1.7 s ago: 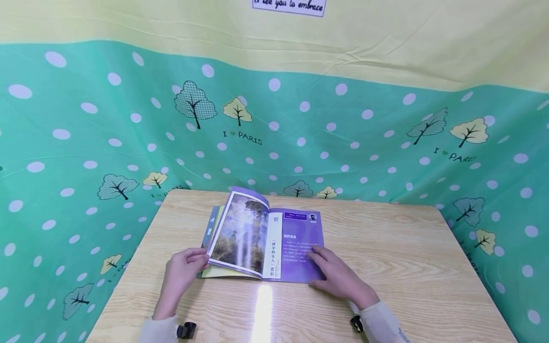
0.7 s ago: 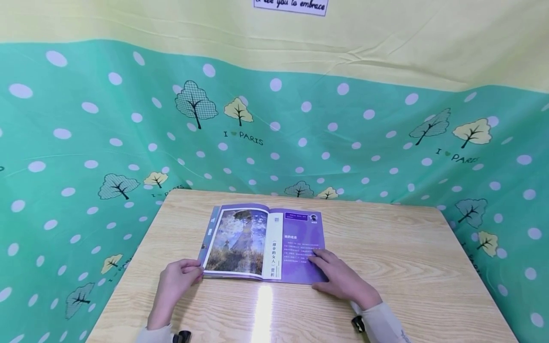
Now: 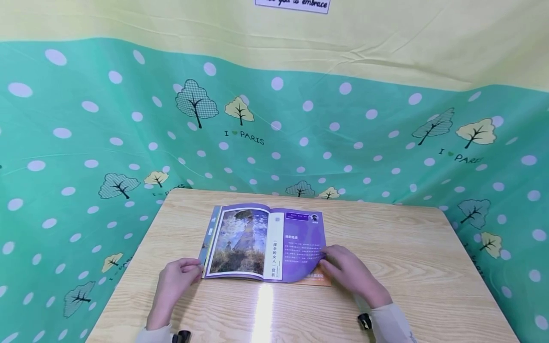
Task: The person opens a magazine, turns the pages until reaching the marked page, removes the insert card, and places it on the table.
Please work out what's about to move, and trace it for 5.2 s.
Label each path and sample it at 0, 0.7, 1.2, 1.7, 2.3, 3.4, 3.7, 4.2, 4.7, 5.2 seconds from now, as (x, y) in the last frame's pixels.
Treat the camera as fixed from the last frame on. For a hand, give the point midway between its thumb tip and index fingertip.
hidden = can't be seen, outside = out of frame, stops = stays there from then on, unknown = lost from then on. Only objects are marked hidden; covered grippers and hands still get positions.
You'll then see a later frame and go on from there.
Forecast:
left hand: (196, 266) (224, 250) (260, 243) (276, 248) (248, 243) (196, 262) (195, 267) (194, 270) (194, 270) (196, 263)
right hand: (318, 259) (311, 251) (299, 250) (293, 251) (300, 255) (305, 273) (305, 273) (307, 272) (312, 270) (318, 255)

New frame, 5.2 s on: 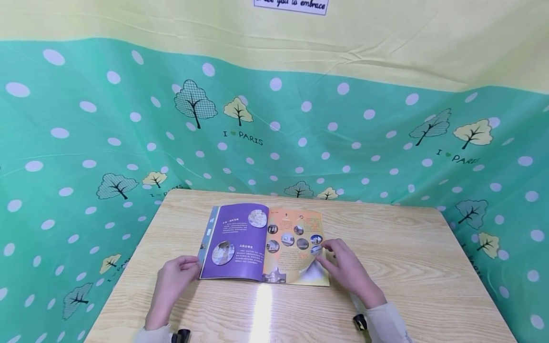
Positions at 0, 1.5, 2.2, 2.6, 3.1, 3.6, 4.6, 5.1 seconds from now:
left hand: (195, 264) (276, 247) (244, 244) (214, 252) (195, 263) (193, 270) stops
right hand: (317, 255) (294, 255) (300, 256) (304, 264) (306, 273) (306, 276) (308, 275) (312, 266)

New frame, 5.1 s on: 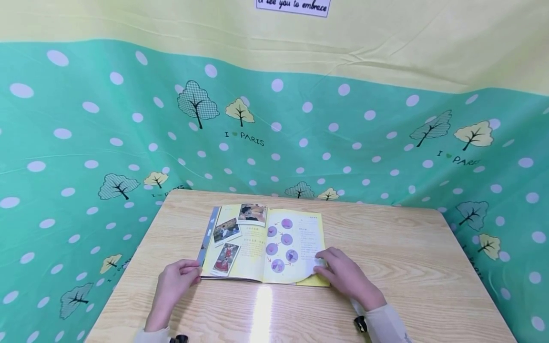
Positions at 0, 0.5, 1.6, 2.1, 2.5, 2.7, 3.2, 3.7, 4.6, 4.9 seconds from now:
left hand: (194, 269) (204, 260) (277, 244) (277, 246) (255, 246) (236, 248) (208, 257) (197, 267) stops
right hand: (313, 266) (314, 266) (293, 262) (293, 261) (300, 261) (303, 268) (307, 275) (308, 276) (312, 273) (315, 267)

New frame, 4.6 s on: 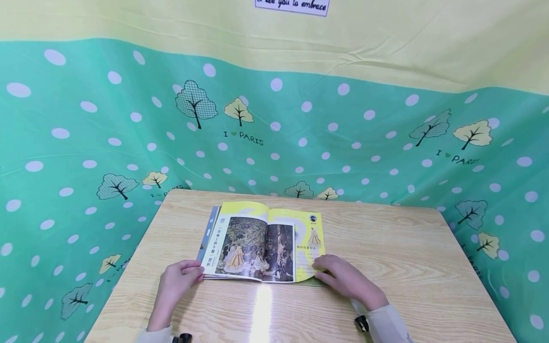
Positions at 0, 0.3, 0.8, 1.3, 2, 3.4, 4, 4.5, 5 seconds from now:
left hand: (196, 270) (195, 269) (196, 259) (229, 247) (282, 245) (209, 252) (196, 265) stops
right hand: (311, 273) (315, 266) (319, 257) (309, 256) (297, 255) (305, 273) (307, 274) (310, 273) (316, 265)

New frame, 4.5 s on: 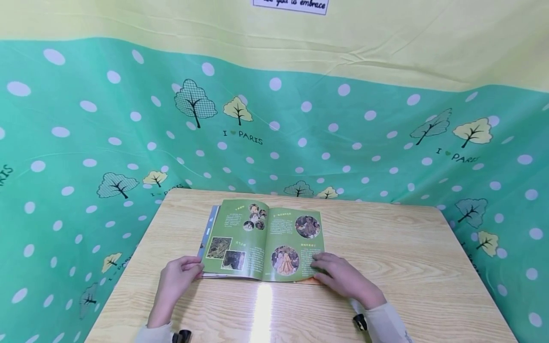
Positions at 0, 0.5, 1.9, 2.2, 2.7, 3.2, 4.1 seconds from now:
left hand: (196, 265) (196, 265) (283, 248) (280, 248) (242, 247) (204, 258) (196, 270)

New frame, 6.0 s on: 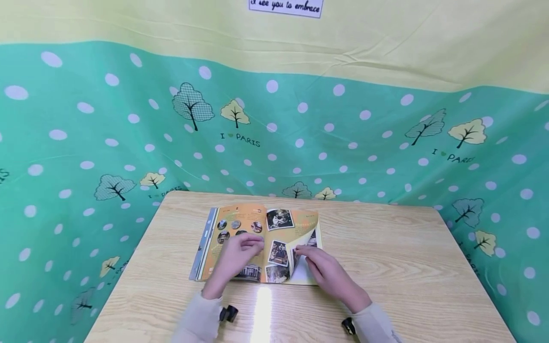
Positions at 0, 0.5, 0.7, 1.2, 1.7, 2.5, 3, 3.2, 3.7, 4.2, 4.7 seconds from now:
left hand: (259, 244) (281, 249) (284, 249) (277, 246) (229, 247) (195, 268) (192, 270) (191, 268) (210, 255) (253, 245) (277, 249)
right hand: (298, 259) (297, 259) (297, 260) (297, 263) (301, 277) (303, 277) (307, 272) (309, 264) (311, 257) (301, 256) (293, 259)

